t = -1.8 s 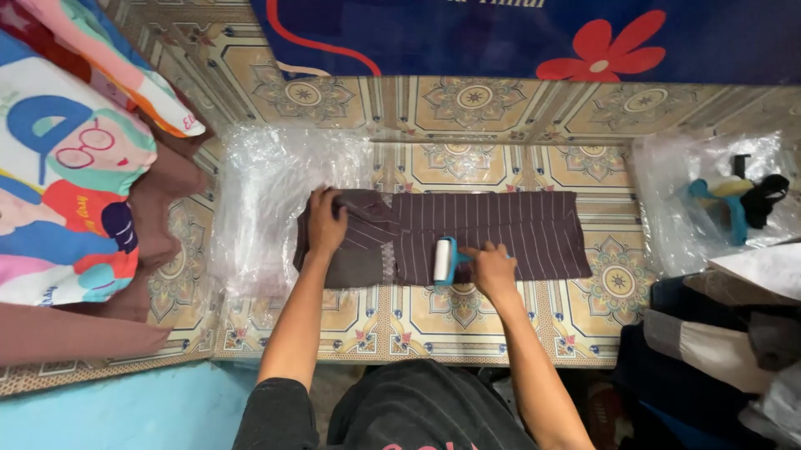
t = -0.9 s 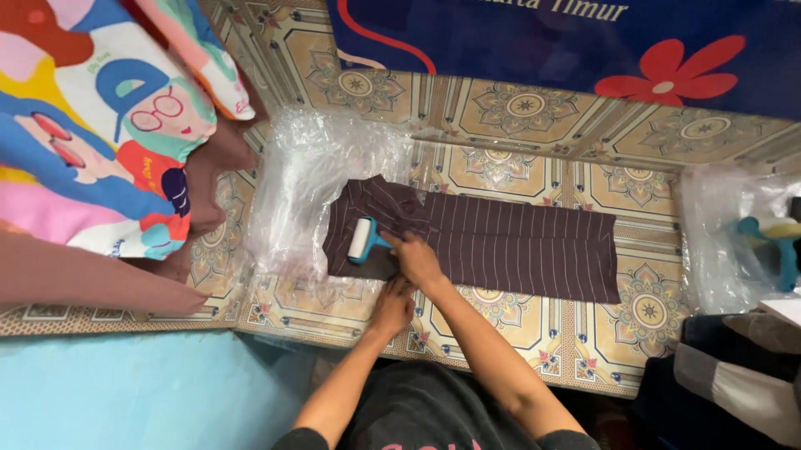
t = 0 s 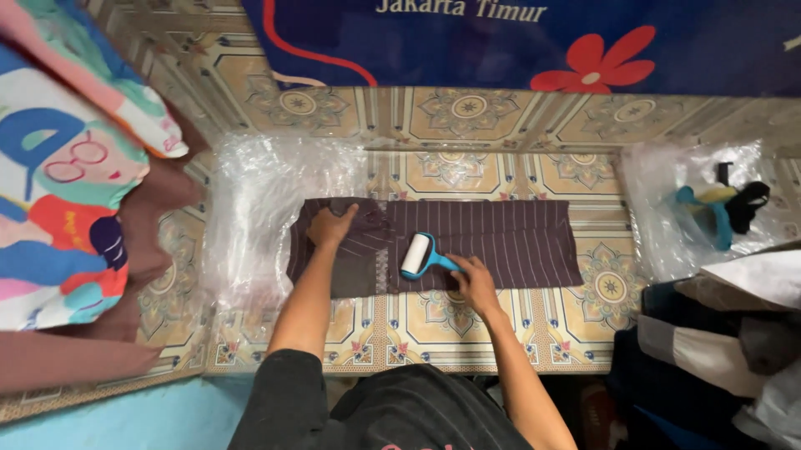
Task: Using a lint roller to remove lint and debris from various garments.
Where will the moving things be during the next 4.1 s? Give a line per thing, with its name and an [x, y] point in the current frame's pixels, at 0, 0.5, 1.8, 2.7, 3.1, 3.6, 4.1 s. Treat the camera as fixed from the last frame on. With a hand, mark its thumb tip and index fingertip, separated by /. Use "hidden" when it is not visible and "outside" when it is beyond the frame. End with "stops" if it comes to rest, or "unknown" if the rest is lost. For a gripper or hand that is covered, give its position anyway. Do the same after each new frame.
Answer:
blue lint roller with white roll: [424, 257] [464, 247] [357, 255] [328, 242] [333, 228] [571, 242] [606, 264]
left hand: [354, 205]/[332, 213] [364, 243]/[366, 245] [396, 306]/[402, 297] [391, 302]/[393, 284] [393, 298]/[394, 280] [430, 289]/[430, 264] [427, 294]/[438, 276]
right hand: [452, 273]/[446, 257] [496, 263]/[490, 246] [392, 263]/[375, 248] [358, 246]/[340, 231] [371, 231]/[353, 217] [559, 276]/[563, 259] [544, 267]/[577, 257]

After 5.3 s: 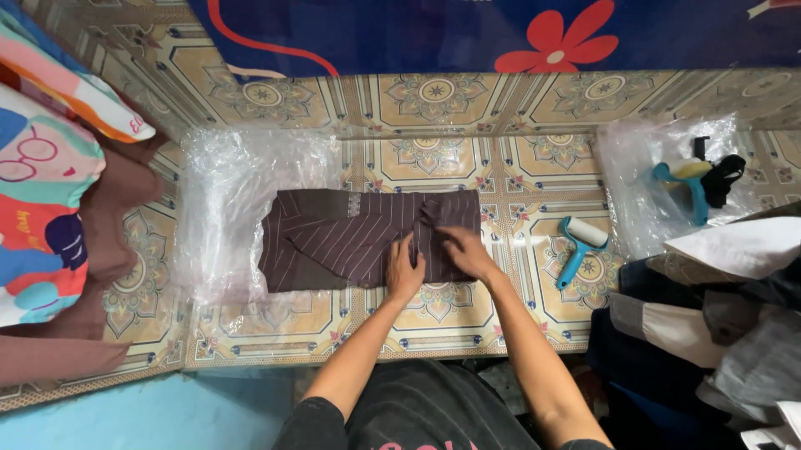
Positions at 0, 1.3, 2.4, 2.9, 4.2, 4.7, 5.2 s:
dark brown striped shirt: [372, 239] [370, 239] [370, 239] [375, 237] [429, 234] [426, 257] [432, 245]
blue lint roller with white roll: [581, 244] [444, 253] [509, 227] [512, 231] [512, 231] [512, 228] [493, 238]
left hand: [420, 256]/[412, 235] [411, 275]/[414, 254] [413, 271]/[418, 260] [306, 264]/[267, 256] [411, 255]/[412, 239] [451, 303]/[457, 274] [462, 283]/[462, 262]
right hand: [446, 244]/[437, 229] [469, 257]/[462, 247] [528, 249]/[528, 238] [409, 270]/[418, 240] [470, 277]/[484, 272] [514, 242]/[528, 219] [487, 267]/[500, 243]

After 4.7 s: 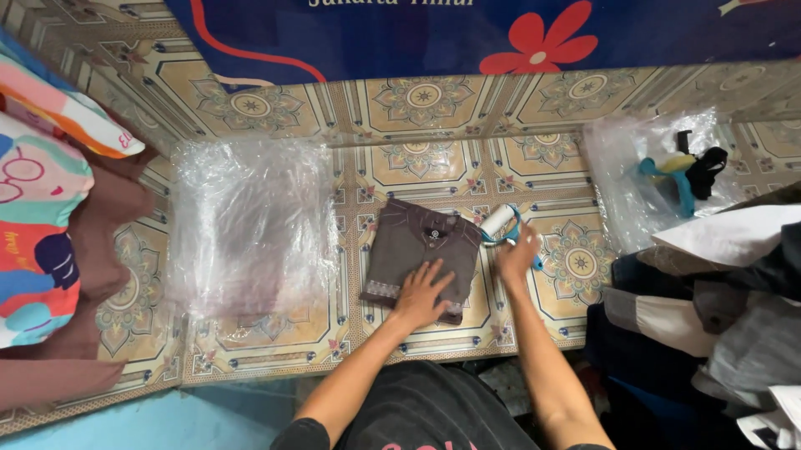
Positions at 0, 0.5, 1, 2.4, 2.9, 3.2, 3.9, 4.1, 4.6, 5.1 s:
blue lint roller with white roll: [506, 229] [487, 239] [466, 211] [490, 261] [496, 244] [463, 260] [406, 262] [435, 256] [421, 225] [414, 200]
left hand: [448, 305]/[453, 276] [458, 285]/[458, 264] [402, 267]/[381, 234] [392, 226]/[383, 221] [403, 262]/[383, 252] [383, 256]/[380, 257] [352, 263]/[357, 260] [381, 269]/[385, 266] [424, 294]/[419, 269] [432, 306]/[439, 282]
right hand: [508, 242]/[521, 219] [482, 268]/[494, 244] [457, 236]/[468, 216] [520, 279]/[500, 262] [534, 267]/[516, 244] [497, 274]/[480, 254] [436, 275]/[423, 256] [466, 276]/[448, 253] [432, 243]/[427, 225] [420, 225]/[420, 204]

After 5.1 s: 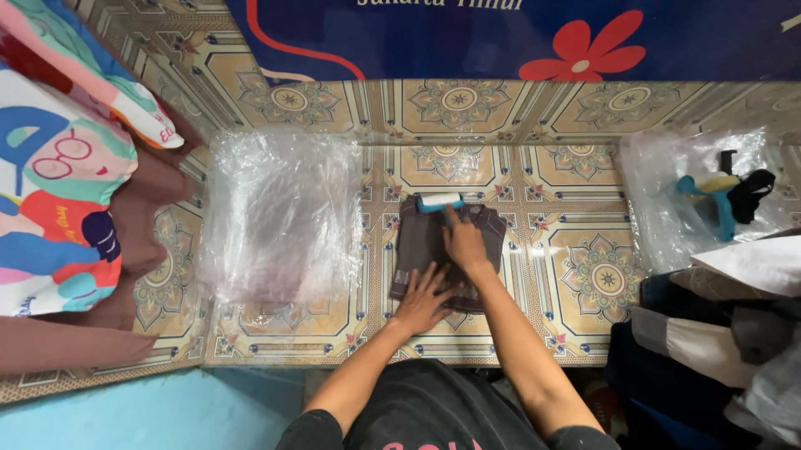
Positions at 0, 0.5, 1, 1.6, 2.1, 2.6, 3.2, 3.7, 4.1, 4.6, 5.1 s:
blue lint roller with white roll: [442, 205] [477, 214] [414, 233] [516, 231] [526, 247] stops
clear plastic bag: hidden hidden hidden hidden [279, 219] [282, 218] [401, 251] [424, 251] [423, 255] [428, 253] [378, 222]
left hand: [452, 312]/[460, 289] [452, 305]/[459, 291] [460, 299]/[451, 295] [424, 282]/[417, 258] [342, 258]/[331, 238] [308, 235]/[308, 238] [396, 229]/[385, 214] [412, 252]/[384, 243] [384, 246]/[358, 229] [427, 302]/[437, 284] [386, 236]/[376, 230]
right hand: [445, 230]/[447, 209] [471, 239]/[477, 219] [422, 253]/[418, 232] [510, 267]/[524, 236] [445, 263]/[448, 241] [448, 264]/[450, 242] [437, 244]/[435, 233] [450, 234]/[446, 223] [459, 245]/[461, 236] [473, 248]/[468, 237] [443, 283]/[457, 284]

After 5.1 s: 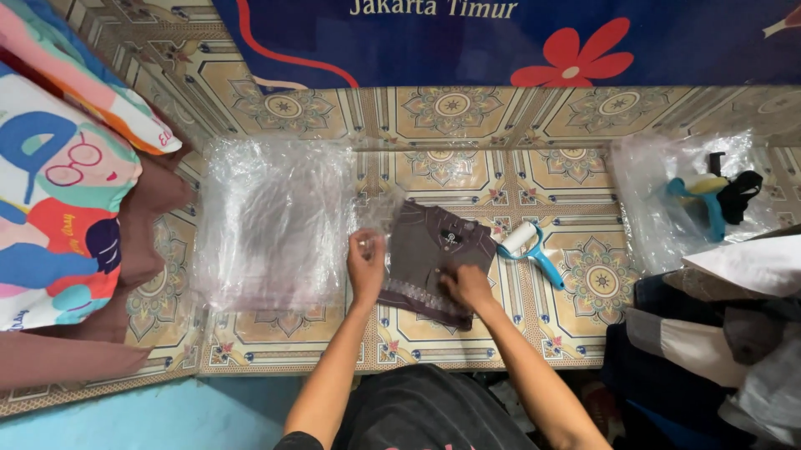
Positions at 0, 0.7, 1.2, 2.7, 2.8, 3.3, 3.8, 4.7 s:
dark brown striped shirt: [437, 262] [422, 268] [445, 244] [465, 242] [467, 243] [423, 239] [431, 246] [427, 272]
clear plastic bag: [373, 225] [328, 202] [302, 199] [382, 213] [383, 212] [383, 226] [375, 219] [403, 193]
left hand: [382, 239]/[372, 232] [337, 231]/[340, 229] [318, 217]/[308, 214] [408, 239]/[403, 231] [400, 234]/[399, 227] [414, 239]/[411, 231] [407, 240]/[413, 235] [419, 228]/[420, 223]
right hand: [439, 285]/[453, 285] [443, 263]/[461, 237] [463, 238]/[471, 235] [454, 274]/[481, 236] [459, 272]/[484, 237] [413, 269]/[429, 243] [421, 267]/[433, 252] [457, 291]/[443, 263]

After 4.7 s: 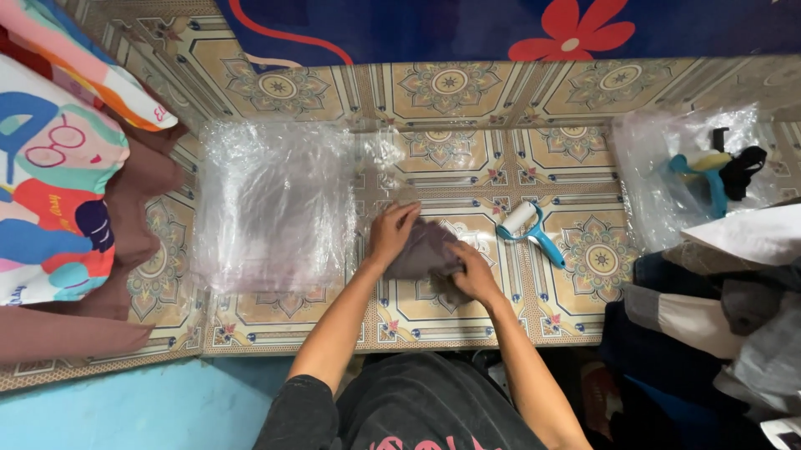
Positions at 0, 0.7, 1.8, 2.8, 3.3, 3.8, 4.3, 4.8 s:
dark brown striped shirt: [425, 254] [428, 249] [431, 253] [436, 238] [435, 239] [437, 245] [433, 241] [429, 224]
clear plastic bag: [400, 175] [386, 194] [411, 195] [432, 191] [418, 203] [432, 205] [423, 212] [428, 223]
left hand: [417, 210]/[419, 205] [409, 220]/[415, 215] [416, 215]/[423, 207] [420, 228]/[415, 209] [401, 237]/[400, 224] [424, 235]/[429, 213] [438, 247]/[414, 211] [440, 238]/[407, 222]
right hand: [456, 273]/[442, 245] [408, 256]/[441, 229] [437, 253]/[437, 221] [433, 235]/[452, 207] [446, 239]/[450, 237] [438, 251]/[454, 224] [430, 251]/[455, 214] [440, 226]/[453, 203]

